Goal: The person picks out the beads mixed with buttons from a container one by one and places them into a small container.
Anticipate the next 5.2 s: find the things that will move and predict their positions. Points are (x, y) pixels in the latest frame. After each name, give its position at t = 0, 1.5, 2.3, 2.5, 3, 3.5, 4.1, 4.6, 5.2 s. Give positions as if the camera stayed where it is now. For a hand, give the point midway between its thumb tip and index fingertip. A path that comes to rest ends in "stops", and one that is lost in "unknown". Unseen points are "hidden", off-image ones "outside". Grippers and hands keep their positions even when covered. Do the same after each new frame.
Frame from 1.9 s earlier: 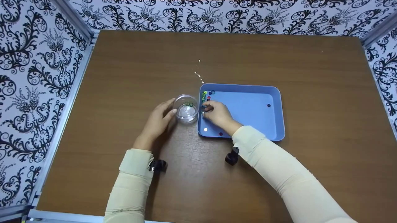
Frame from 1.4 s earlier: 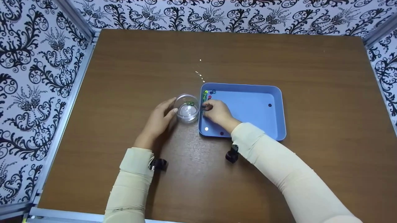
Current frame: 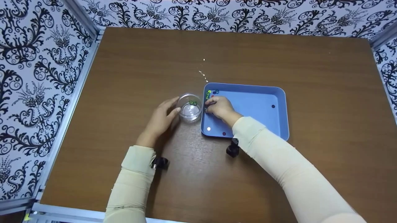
green glass bead: (206, 110) (212, 104) (208, 100) (206, 100) (200, 100) (195, 102) (191, 102) (190, 102) (188, 103)
right hand: (207, 110) (211, 103) (207, 98) (206, 98) (200, 99) (195, 101) (192, 103) (190, 104) (190, 97)

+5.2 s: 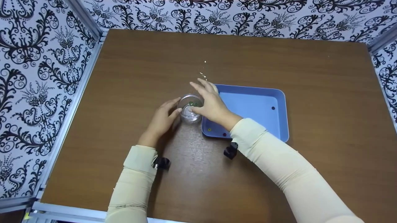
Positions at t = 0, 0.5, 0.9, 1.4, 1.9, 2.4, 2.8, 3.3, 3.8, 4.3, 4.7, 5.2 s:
right hand: (191, 97) (193, 99) (195, 99) (201, 100) (206, 99) (209, 98) (211, 97) (211, 99) (212, 100) (212, 102) stops

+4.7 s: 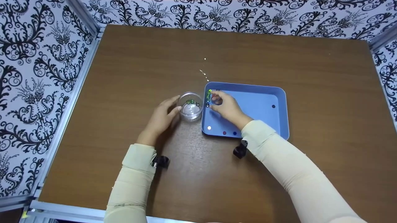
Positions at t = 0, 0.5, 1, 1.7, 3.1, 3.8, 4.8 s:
dark green glass bead: (207, 105) (207, 105) (207, 105) (208, 105) (210, 103) (212, 99) (205, 95)
right hand: (212, 102) (211, 102) (210, 103) (210, 103) (212, 103) (214, 97) (205, 93)

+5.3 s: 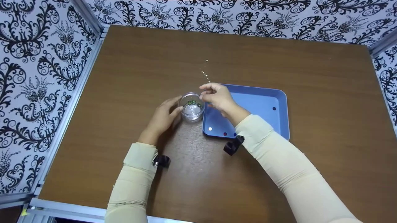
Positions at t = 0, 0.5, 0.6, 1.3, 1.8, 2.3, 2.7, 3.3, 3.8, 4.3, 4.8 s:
dark green glass bead: (201, 97) (196, 100) (195, 100) (191, 106) stops
right hand: (201, 95) (196, 98) (195, 99) (190, 98) (194, 98) (203, 95) (208, 92) (213, 88) (216, 86) stops

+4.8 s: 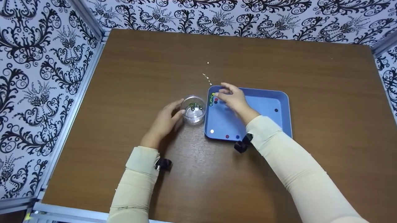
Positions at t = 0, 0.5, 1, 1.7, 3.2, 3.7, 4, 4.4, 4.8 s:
right hand: (220, 90) (219, 94) (217, 97) (215, 99) (212, 102) (212, 102) (212, 102) stops

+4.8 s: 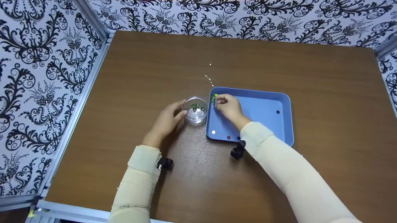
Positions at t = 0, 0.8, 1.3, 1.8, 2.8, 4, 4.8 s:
green glass bead: (215, 103) (217, 102) (217, 102) (214, 100) (208, 101) (199, 107) (196, 108)
right hand: (217, 104) (217, 102) (217, 102) (215, 100) (208, 100) (199, 107) (195, 108)

